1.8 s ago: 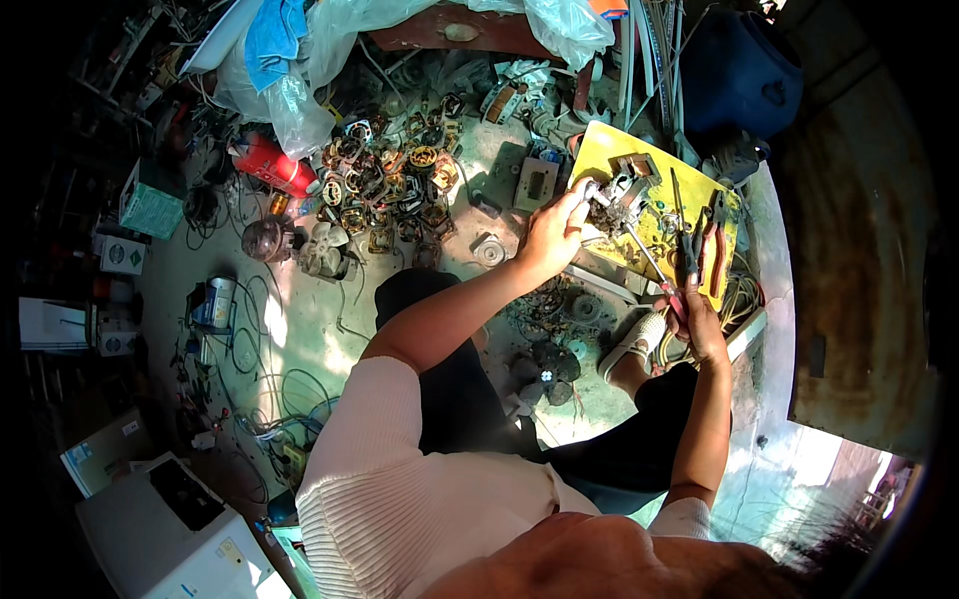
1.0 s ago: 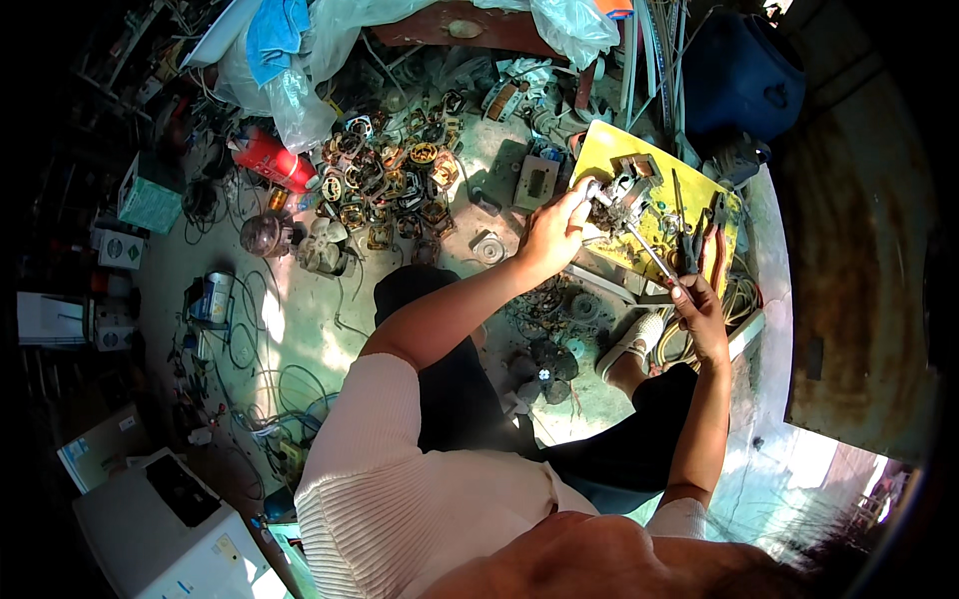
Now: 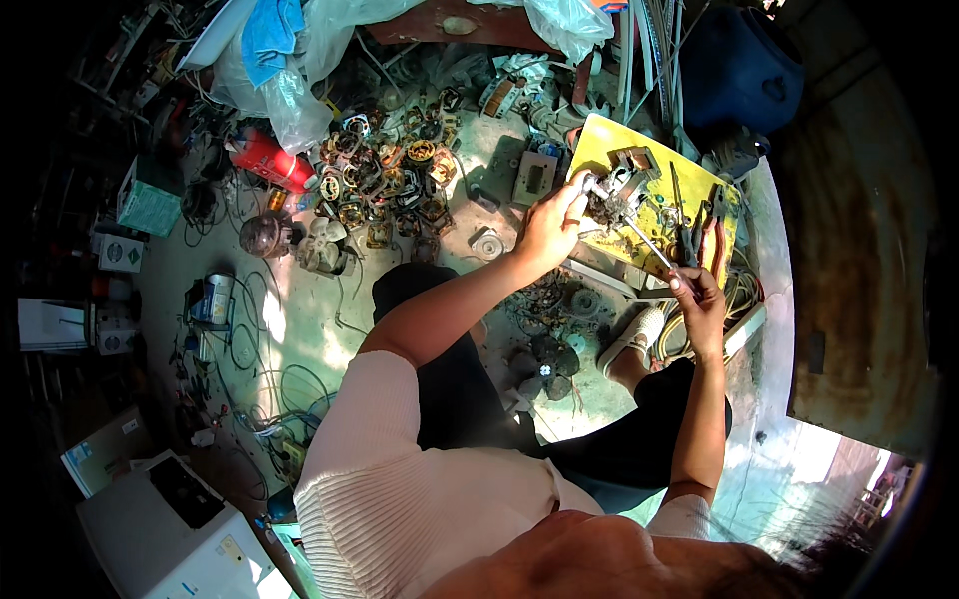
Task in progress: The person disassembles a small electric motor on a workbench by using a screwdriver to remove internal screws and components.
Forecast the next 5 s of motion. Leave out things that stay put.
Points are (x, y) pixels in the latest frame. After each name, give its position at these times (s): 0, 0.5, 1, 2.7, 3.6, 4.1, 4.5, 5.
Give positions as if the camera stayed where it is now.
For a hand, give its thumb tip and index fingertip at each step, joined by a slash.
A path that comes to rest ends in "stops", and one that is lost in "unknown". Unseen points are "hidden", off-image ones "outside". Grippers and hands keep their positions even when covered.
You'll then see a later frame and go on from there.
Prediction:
right hand: (677, 277)/(674, 274) (689, 274)/(673, 278) (695, 272)/(669, 283) (707, 269)/(675, 280) (688, 280)/(685, 268) stops

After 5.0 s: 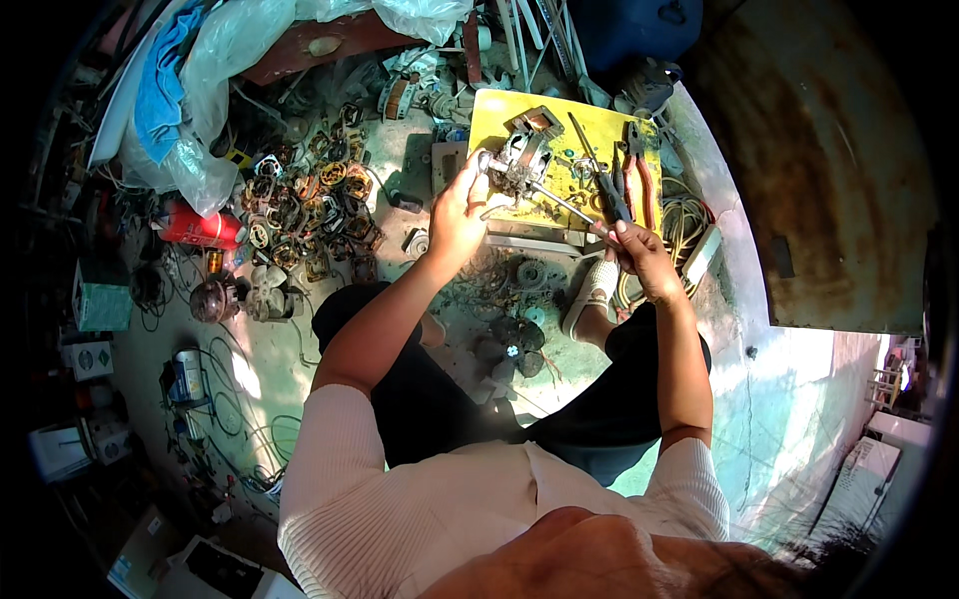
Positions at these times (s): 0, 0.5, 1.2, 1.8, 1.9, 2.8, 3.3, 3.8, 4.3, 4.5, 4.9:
red-handled screwdriver: (584, 217) (586, 220) (585, 219) (585, 222) (586, 219) (590, 212) (570, 173) (539, 178) stops
left hand: (484, 179)/(480, 153) (487, 178)/(481, 151) (486, 180)/(481, 155) (485, 178)/(481, 153) (485, 179)/(481, 153) (484, 179)/(480, 153) (487, 180)/(483, 155) (487, 180)/(484, 160) (485, 175)/(476, 152) (514, 178)/(494, 145) (523, 176)/(490, 133)
right hand: (621, 222)/(602, 237) (612, 228)/(601, 239) (619, 224)/(600, 234) (610, 231)/(592, 238) (612, 228)/(593, 233) (610, 226)/(621, 214) (547, 195)/(555, 193) (541, 192)/(552, 188) (542, 198)/(551, 187) stops

